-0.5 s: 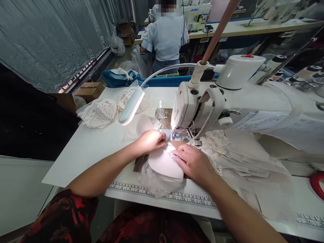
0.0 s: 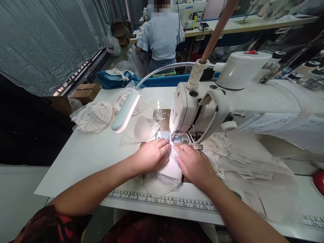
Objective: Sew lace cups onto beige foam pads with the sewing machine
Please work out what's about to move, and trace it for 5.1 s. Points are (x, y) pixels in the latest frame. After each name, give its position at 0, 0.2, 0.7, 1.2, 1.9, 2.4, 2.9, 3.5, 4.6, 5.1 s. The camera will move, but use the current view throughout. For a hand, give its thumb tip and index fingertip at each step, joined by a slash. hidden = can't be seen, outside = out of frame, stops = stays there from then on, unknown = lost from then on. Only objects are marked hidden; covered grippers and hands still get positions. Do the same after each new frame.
foam pad with white lace cup: (163, 169) (162, 166) (158, 159) (157, 159) (157, 158) (157, 153) (157, 151) (159, 147) (158, 136) (157, 138)
left hand: (168, 157)/(172, 147) (167, 156)/(171, 143) (164, 152)/(170, 145) (170, 164)/(171, 153) (168, 162)/(171, 151) (168, 154)/(170, 144) (167, 154)/(175, 149) (167, 150)/(174, 144) (165, 149)/(160, 150) (164, 151)/(164, 148)

